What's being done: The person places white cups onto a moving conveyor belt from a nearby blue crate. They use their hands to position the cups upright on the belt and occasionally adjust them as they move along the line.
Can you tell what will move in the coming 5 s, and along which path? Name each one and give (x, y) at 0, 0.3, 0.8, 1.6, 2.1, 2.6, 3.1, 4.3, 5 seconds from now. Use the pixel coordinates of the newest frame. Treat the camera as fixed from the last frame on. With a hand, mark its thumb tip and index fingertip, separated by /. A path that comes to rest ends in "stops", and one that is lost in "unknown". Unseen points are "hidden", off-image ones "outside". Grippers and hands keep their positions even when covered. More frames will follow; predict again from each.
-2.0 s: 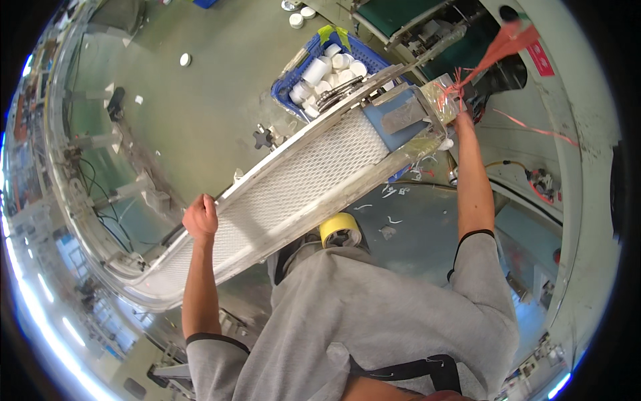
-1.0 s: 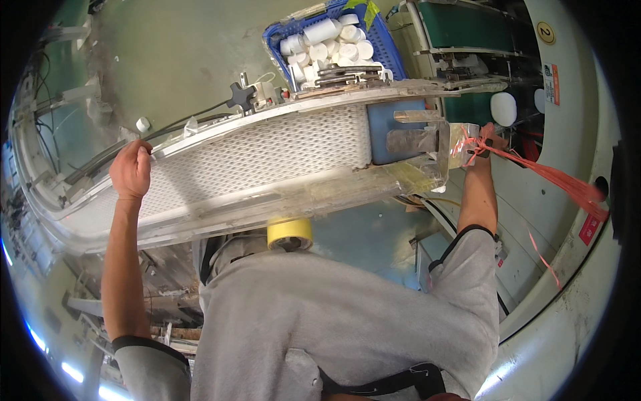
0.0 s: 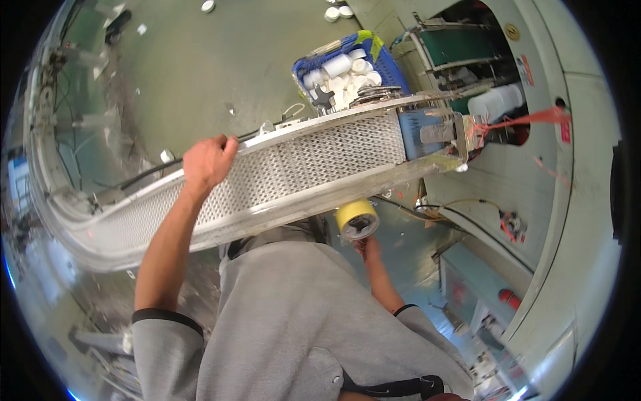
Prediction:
left hand: (232, 137)/(223, 148) (245, 137)/(231, 151) (250, 137)/(236, 150) (243, 134)/(231, 145) stops
right hand: (364, 232)/(357, 233) (326, 243)/(322, 242) (333, 243)/(333, 241) (328, 224)/(324, 225) (390, 222)/(382, 212) (380, 202)/(389, 195) (382, 202)/(378, 197) stops

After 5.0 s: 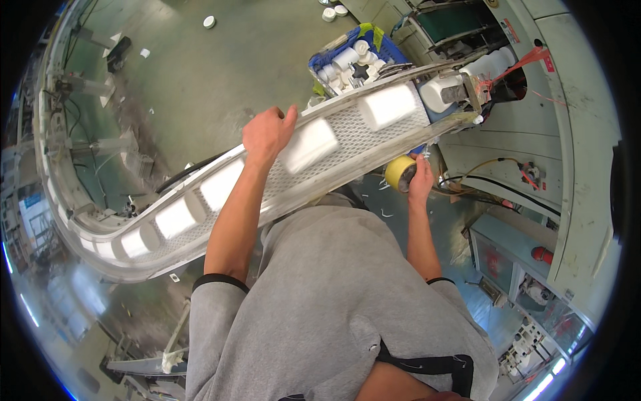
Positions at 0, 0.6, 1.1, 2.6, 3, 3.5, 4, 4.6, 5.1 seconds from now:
yellow tape roll: (402, 173) (402, 174) (401, 174) (388, 172) (385, 172) (379, 167) (376, 164) (402, 175) (431, 192)
left hand: (292, 109)/(279, 121) (292, 109)/(278, 122) (291, 109)/(278, 123) (283, 108)/(270, 120) (282, 109)/(268, 120) (273, 108)/(262, 113) (268, 105)/(260, 112) (383, 193)/(374, 188) (413, 191)/(412, 189)
right hand: (422, 157)/(411, 155) (422, 157)/(410, 156) (422, 156)/(410, 156) (410, 155)/(399, 156) (407, 155)/(398, 159) (404, 151)/(393, 152) (405, 150)/(395, 152) (417, 159)/(414, 160) (460, 179)/(447, 172)

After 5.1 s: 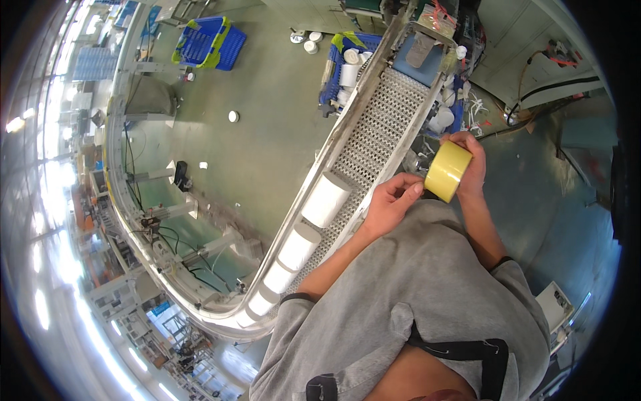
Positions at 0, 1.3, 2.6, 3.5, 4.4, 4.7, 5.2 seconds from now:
yellow tape roll: (448, 170) (435, 151) (441, 144) (427, 158) (427, 157) (422, 158) (423, 161)
left hand: (419, 186)/(423, 181) (354, 195)/(347, 197) (322, 252)/(322, 254) (324, 257)/(327, 258) stops
right hand: (469, 137)/(452, 141) (439, 127)/(430, 134) (434, 125)/(438, 121) (426, 140)/(429, 137) (427, 142)/(429, 138) (423, 143)/(427, 139) (422, 145)/(426, 141)

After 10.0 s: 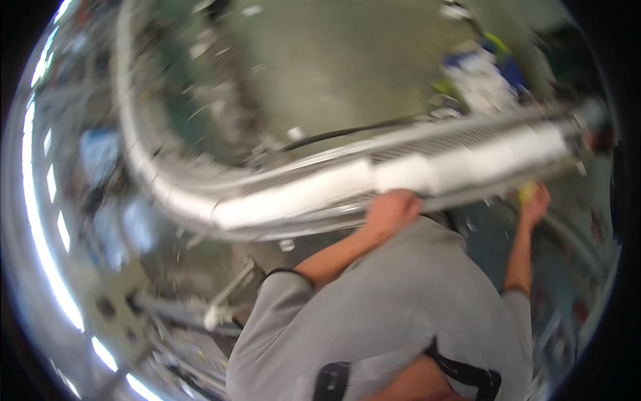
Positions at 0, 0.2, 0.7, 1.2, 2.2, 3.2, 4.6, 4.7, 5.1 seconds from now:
left hand: (417, 204)/(409, 204) (402, 206)/(397, 203) (171, 224)/(169, 230) (174, 216)/(177, 221) (179, 218)/(182, 222) (181, 222)/(186, 227) (172, 217)/(176, 221) stops
right hand: (536, 187)/(539, 183) (539, 187)/(539, 182) (538, 178)/(538, 174) (531, 194)/(533, 190) (535, 192)/(537, 190) (541, 181)/(542, 179) (530, 197)/(530, 195) stops

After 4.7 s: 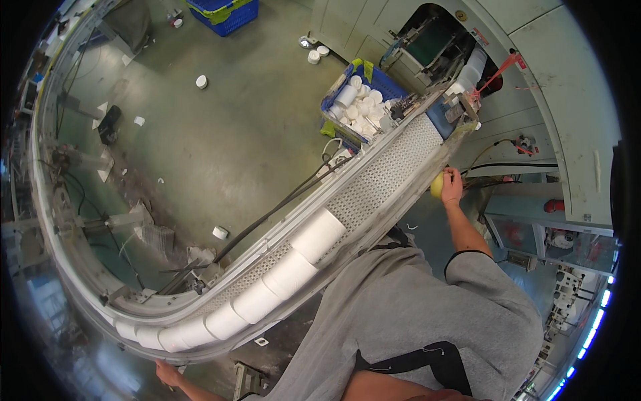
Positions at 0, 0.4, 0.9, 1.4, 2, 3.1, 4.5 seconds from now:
left hand: (155, 359)/(160, 361) (157, 358)/(162, 362) (155, 357)/(161, 360) (154, 357)/(159, 360) (156, 360)/(145, 355) (149, 348)/(150, 352) (148, 356)/(155, 361)
right hand: (446, 172)/(445, 171) (447, 169)/(446, 168) (459, 187)/(444, 182) (425, 178)/(428, 176) (419, 163)/(419, 161) (432, 169)/(428, 169) (425, 175)/(424, 173)

